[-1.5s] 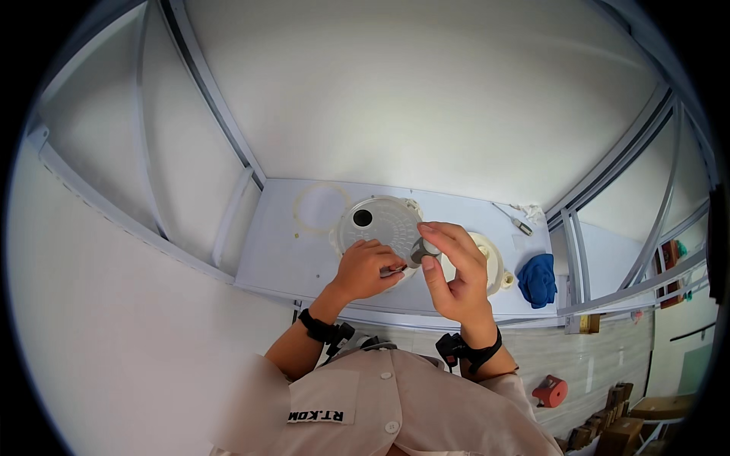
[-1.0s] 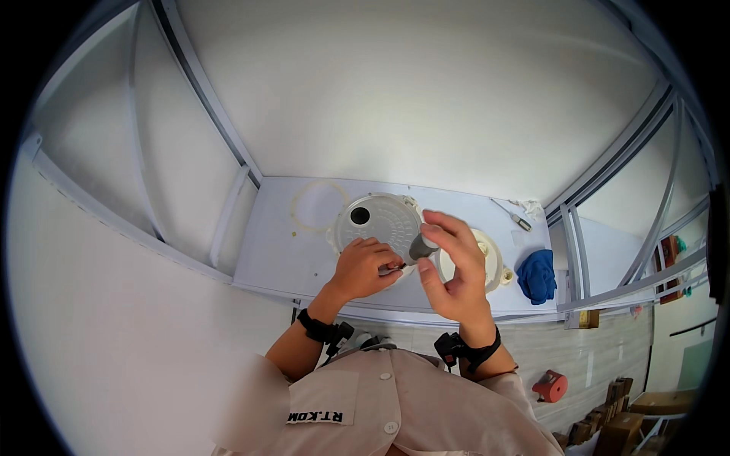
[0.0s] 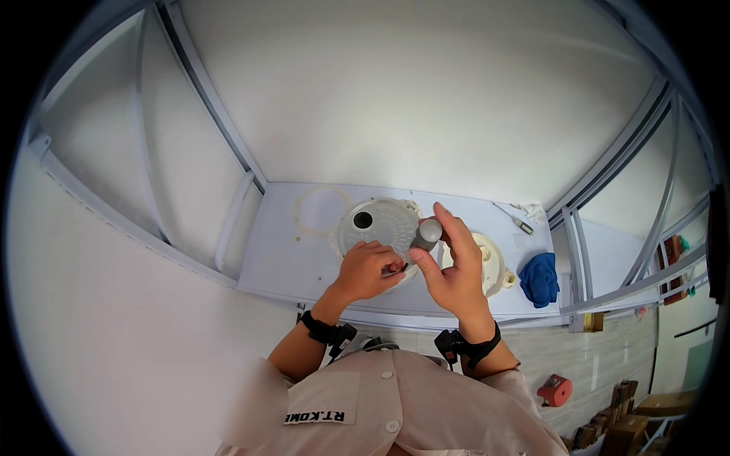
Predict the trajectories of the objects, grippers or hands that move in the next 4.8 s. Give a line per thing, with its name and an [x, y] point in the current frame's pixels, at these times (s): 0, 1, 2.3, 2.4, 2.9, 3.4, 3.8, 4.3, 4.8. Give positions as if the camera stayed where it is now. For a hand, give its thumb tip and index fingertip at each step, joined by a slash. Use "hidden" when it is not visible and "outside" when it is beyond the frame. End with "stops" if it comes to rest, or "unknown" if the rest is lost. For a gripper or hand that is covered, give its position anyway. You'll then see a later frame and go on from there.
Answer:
gray-handled screwdriver: [422, 241] [457, 222] [450, 232] [448, 232] [434, 241] [426, 244] [426, 243] [421, 247] [417, 244]
left hand: [399, 275]/[394, 271] [393, 270]/[392, 267] [357, 277]/[370, 273] [367, 281]/[377, 272] [399, 277]/[393, 272] stops
right hand: [416, 252]/[429, 208] [455, 226]/[484, 193] [450, 234]/[476, 202] [447, 236]/[474, 203] [429, 248]/[452, 210] [411, 255]/[442, 221] [410, 251]/[442, 222] [402, 254]/[432, 224] [405, 254]/[420, 222]

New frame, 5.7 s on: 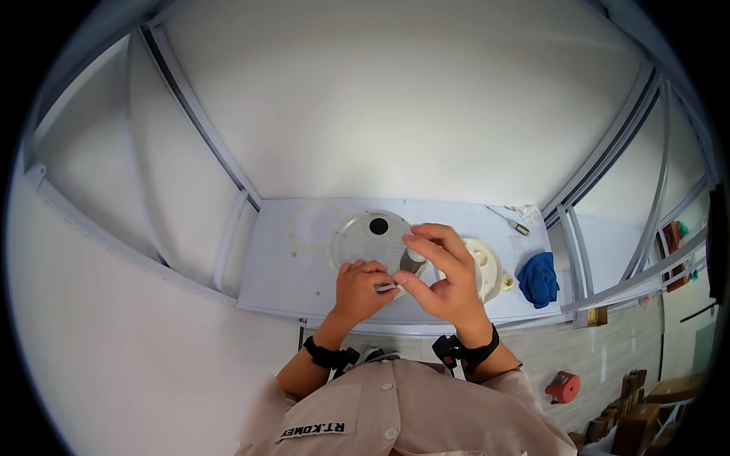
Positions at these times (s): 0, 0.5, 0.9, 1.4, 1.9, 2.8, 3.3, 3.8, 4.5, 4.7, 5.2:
right hand: [405, 267]/[410, 234] [403, 273]/[404, 242] [406, 270]/[405, 244] [411, 268]/[409, 239] [412, 270]/[412, 236] [411, 272]/[417, 236] [408, 272]/[414, 240] [416, 266]/[420, 229] [409, 265]/[426, 213] stops

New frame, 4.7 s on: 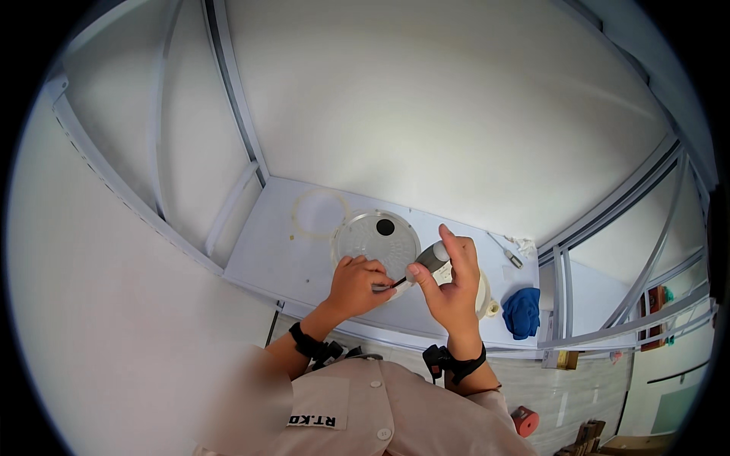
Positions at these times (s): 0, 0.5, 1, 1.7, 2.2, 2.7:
gray-handled screwdriver: [425, 262] [424, 257] [426, 263] [436, 252] [432, 253] [477, 248]
right hand: [423, 267]/[442, 224] [413, 269]/[442, 226] [415, 275]/[437, 234] [422, 261]/[468, 215] [420, 266]/[461, 210] [472, 249]/[520, 225]

